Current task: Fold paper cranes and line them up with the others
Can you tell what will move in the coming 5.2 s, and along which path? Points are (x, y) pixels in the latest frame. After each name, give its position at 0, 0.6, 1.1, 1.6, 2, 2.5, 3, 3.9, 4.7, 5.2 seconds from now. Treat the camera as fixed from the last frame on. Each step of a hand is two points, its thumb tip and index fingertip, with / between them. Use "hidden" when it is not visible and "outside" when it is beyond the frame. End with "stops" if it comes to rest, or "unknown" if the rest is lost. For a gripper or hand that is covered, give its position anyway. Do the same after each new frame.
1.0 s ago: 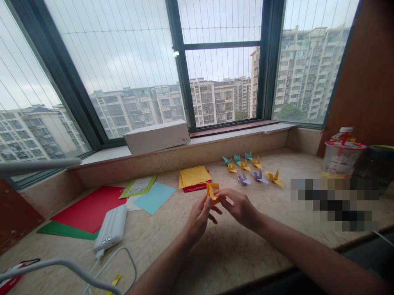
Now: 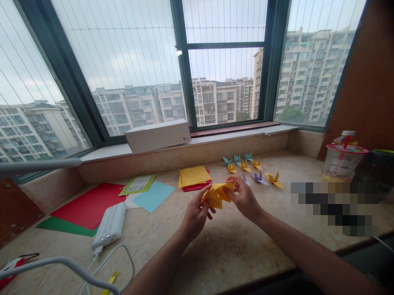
left hand: (211, 200)/(211, 186) (211, 199)/(212, 191) (215, 202)/(210, 190) (214, 201)/(210, 190) (212, 201)/(211, 194) (210, 196)/(211, 197) (204, 194)/(210, 190) (210, 196)/(210, 195) (210, 194)/(207, 188) (219, 202)/(217, 194)
right hand: (225, 188)/(226, 181) (224, 190)/(219, 188) (218, 202)/(213, 197) (222, 197)/(219, 197) (222, 200)/(219, 196) (223, 195)/(227, 184) (224, 191)/(224, 188) (219, 202)/(218, 204) (221, 201)/(218, 199) (224, 189)/(221, 189)

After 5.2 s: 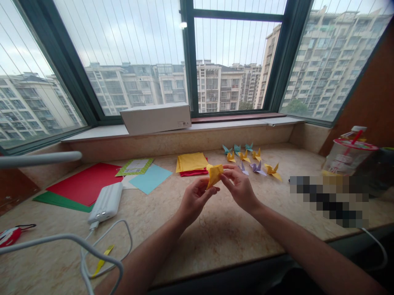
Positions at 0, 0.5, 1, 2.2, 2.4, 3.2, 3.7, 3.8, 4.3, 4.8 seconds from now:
partly folded yellow origami paper: (214, 175) (212, 173) (216, 180) (219, 188) (218, 189) (217, 192) (218, 193) (217, 192) (217, 191) (215, 185)
left hand: (216, 189)/(215, 181) (216, 187)/(213, 182) (219, 192)/(219, 198) (212, 190)/(211, 195) (214, 190)/(212, 197) (209, 185)/(213, 183) (211, 187)/(209, 199) (211, 188)/(208, 201) (209, 186)/(207, 201) (205, 179)/(209, 190)
right hand: (222, 176)/(219, 176) (219, 178)/(225, 174) (222, 179)/(216, 165) (218, 193)/(217, 181) (216, 194)/(219, 193) (220, 191)/(214, 190) (217, 194)/(213, 182) (217, 193)/(213, 181) (217, 189)/(216, 190) (218, 186)/(215, 184)

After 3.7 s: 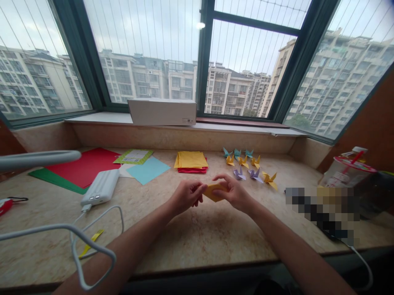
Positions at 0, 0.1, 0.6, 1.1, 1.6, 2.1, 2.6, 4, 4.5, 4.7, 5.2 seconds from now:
partly folded yellow origami paper: (214, 192) (213, 191) (214, 190) (212, 184) (207, 168) (217, 180) (213, 178) stops
left hand: (208, 185)/(204, 197) (208, 186)/(203, 198) (207, 183)/(202, 198) (203, 176)/(205, 188) (194, 170)/(195, 167) (207, 184)/(213, 186) (211, 184)/(209, 192) (211, 184)/(213, 190) (213, 186)/(214, 193) (211, 183)/(214, 186) (209, 182)/(210, 180)
right hand: (213, 193)/(211, 181) (213, 192)/(210, 180) (214, 188)/(212, 189) (215, 185)/(212, 183) (219, 181)/(219, 168) (218, 182)/(216, 178) (219, 179)/(214, 177) (216, 185)/(210, 180) (218, 182)/(219, 178) (218, 181)/(216, 180) (215, 185)/(213, 179)

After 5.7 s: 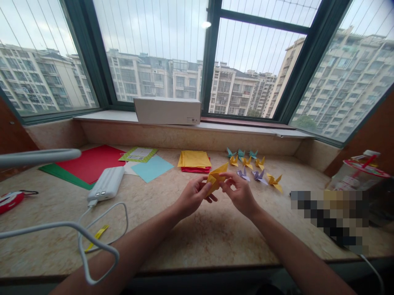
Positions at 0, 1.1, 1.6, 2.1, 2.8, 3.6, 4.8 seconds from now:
partly folded yellow origami paper: (217, 177) (215, 176) (213, 177) (213, 182) (201, 180) stops
left hand: (215, 183)/(217, 181) (215, 182)/(214, 186) (212, 181)/(214, 185) (217, 191)/(216, 188) (201, 175)/(204, 181) (201, 171)/(207, 178) (208, 186)/(205, 169)
right hand: (221, 183)/(220, 175) (216, 184)/(222, 169) (210, 188)/(211, 180) (217, 182)/(220, 173) (207, 191)/(202, 190) (209, 184)/(210, 186) (209, 189)/(206, 185)

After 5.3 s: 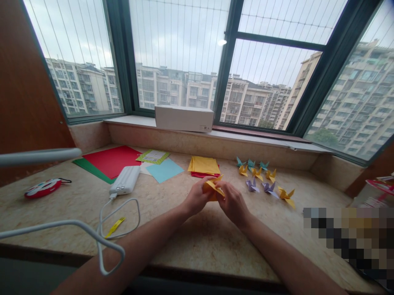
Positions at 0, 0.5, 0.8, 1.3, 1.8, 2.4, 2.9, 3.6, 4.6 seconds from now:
partly folded yellow origami paper: (214, 189) (216, 188) (217, 189) (219, 189) (218, 193) (223, 191) (223, 190) (221, 189) (218, 188)
left hand: (218, 190)/(217, 180) (217, 188)/(219, 180) (219, 190)/(221, 179) (221, 190)/(223, 179) (218, 180)/(222, 181) (221, 187)/(223, 176) (221, 188)/(223, 175) (219, 185)/(223, 174) (227, 194)/(220, 177)
right hand: (219, 193)/(214, 189) (218, 186)/(221, 182) (217, 188)/(220, 181) (221, 187)/(221, 184) (222, 187)/(220, 185) (226, 184)/(224, 180) (229, 181)/(225, 182) (226, 182)/(222, 178) (223, 182)/(224, 187)

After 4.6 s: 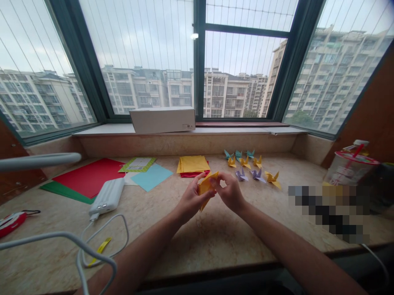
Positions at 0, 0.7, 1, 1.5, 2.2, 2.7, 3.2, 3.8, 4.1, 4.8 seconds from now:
partly folded yellow origami paper: (206, 187) (208, 188) (209, 187) (208, 185) (202, 183) (200, 183) (202, 180) (209, 186) (210, 190) (202, 185)
left hand: (215, 191)/(208, 174) (211, 184)/(213, 181) (211, 186)/(212, 181) (204, 179)/(210, 176) (197, 174)/(201, 172) (197, 176)/(194, 173) (197, 179)/(201, 172) (210, 185)/(216, 186) (211, 186)/(214, 186) (204, 180)/(197, 174)
right hand: (211, 179)/(212, 184) (213, 176)/(211, 177) (210, 180)/(210, 180) (214, 179)/(213, 178) (207, 201)/(201, 193) (211, 194)/(204, 185) (211, 193)/(205, 182) (212, 182)/(214, 184) (212, 180)/(211, 183) (205, 184)/(204, 184)

